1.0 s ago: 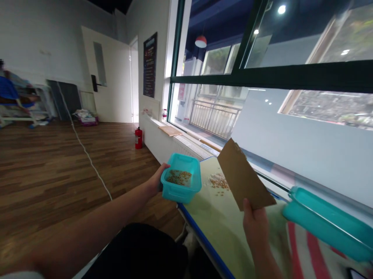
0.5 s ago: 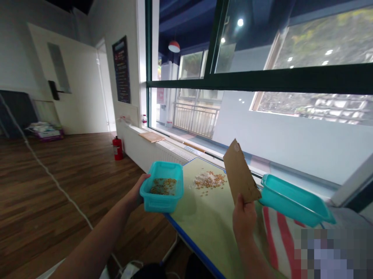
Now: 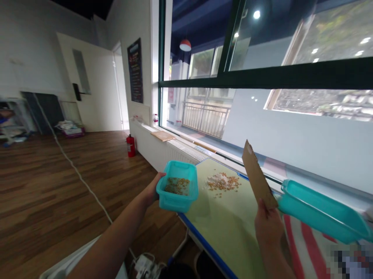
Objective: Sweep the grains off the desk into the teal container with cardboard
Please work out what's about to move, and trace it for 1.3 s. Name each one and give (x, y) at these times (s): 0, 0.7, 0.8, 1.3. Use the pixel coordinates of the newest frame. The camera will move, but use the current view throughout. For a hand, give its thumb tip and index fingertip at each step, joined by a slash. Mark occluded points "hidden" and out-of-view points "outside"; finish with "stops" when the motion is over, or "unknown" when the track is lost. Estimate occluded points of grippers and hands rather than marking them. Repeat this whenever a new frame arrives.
brown cardboard sheet: (258, 177) (266, 176) (267, 178) (257, 168)
right hand: (261, 199)/(260, 202) (267, 200)/(262, 201) (268, 201)/(264, 202) (263, 186)/(260, 186)

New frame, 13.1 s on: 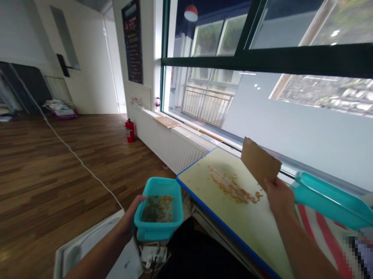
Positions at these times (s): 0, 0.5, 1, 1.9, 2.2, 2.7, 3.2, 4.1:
teal plastic container with grains: hidden hidden (162, 198) (164, 194) (164, 192) (162, 194) (169, 194) hidden
brown cardboard sheet: (260, 163) (244, 164) (229, 157) (220, 155) (221, 157) (222, 161) (216, 162) (208, 164)
right hand: (267, 180)/(266, 179) (247, 179)/(247, 181) (235, 171)/(235, 173) (232, 169)/(230, 168) (232, 168)/(230, 162) (232, 167)/(231, 165) (227, 168)/(227, 167) (221, 166)/(220, 164)

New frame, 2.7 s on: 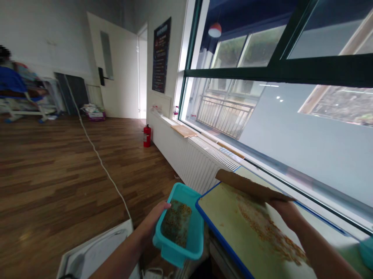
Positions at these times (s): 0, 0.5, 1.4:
teal plastic container with grains: (180, 225) (187, 226) hidden
brown cardboard sheet: (252, 188) (244, 188) (233, 188)
left hand: (171, 203)/(177, 205) (179, 205)/(187, 209) unknown
right hand: (267, 198)/(265, 195) (260, 199)/(259, 197) (252, 195)/(249, 192)

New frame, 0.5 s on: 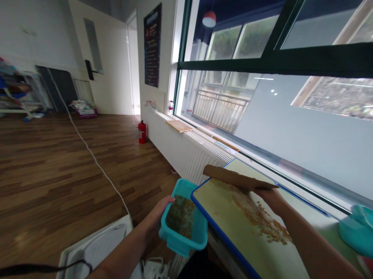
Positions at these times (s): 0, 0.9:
brown cardboard sheet: (238, 179) (228, 180)
right hand: (253, 189)/(252, 187) (245, 185)/(243, 183)

